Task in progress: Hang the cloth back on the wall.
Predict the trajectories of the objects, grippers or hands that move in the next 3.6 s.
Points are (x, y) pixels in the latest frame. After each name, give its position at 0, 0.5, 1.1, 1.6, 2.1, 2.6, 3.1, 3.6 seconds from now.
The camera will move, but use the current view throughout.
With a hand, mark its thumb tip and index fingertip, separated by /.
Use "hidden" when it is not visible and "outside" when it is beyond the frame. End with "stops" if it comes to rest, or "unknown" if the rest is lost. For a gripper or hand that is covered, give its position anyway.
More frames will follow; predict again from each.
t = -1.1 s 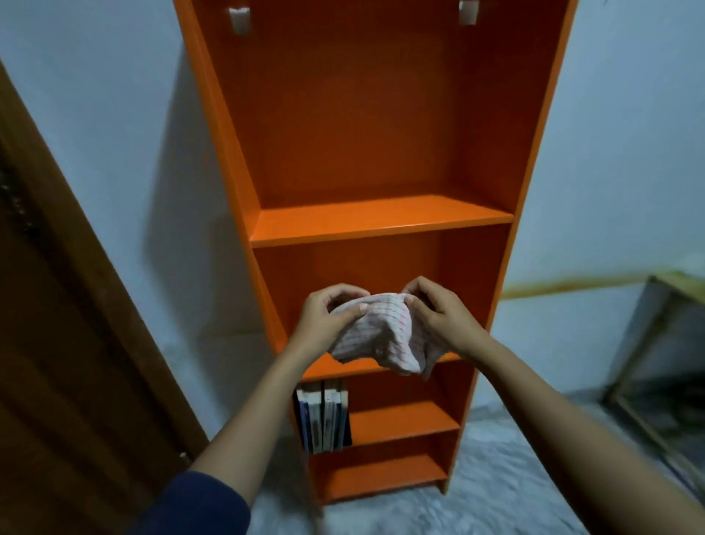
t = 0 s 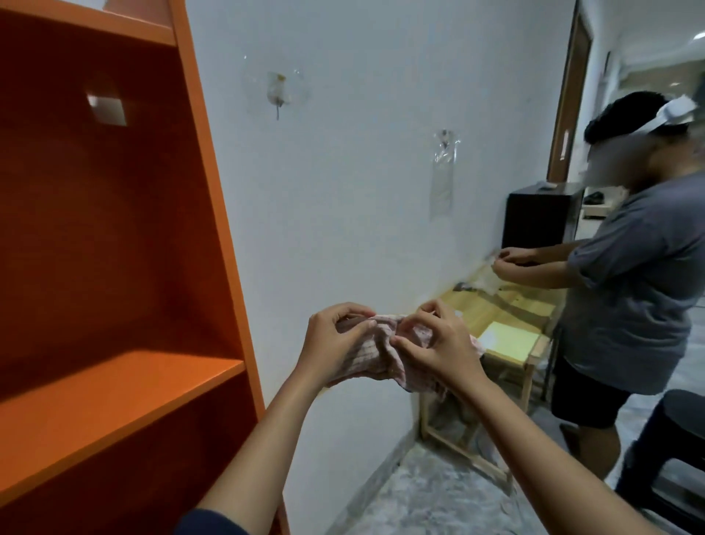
pink and white checkered cloth: (388, 353) (384, 253) (325, 150) (283, 117) (281, 127) (285, 133) stops
left hand: (373, 325)/(375, 321) (370, 233)/(374, 227) (306, 124)/(309, 121) (269, 80)/(268, 80) (270, 88)/(270, 84) (279, 102)/(278, 96) (275, 107)/(279, 101) (279, 117)/(281, 107)
right hand: (393, 336)/(401, 330) (382, 243)/(389, 241) (321, 135)/(320, 130) (278, 94)/(278, 92) (278, 98)/(275, 101) (286, 101)/(282, 96) (283, 105)/(278, 104) (289, 112)/(280, 103)

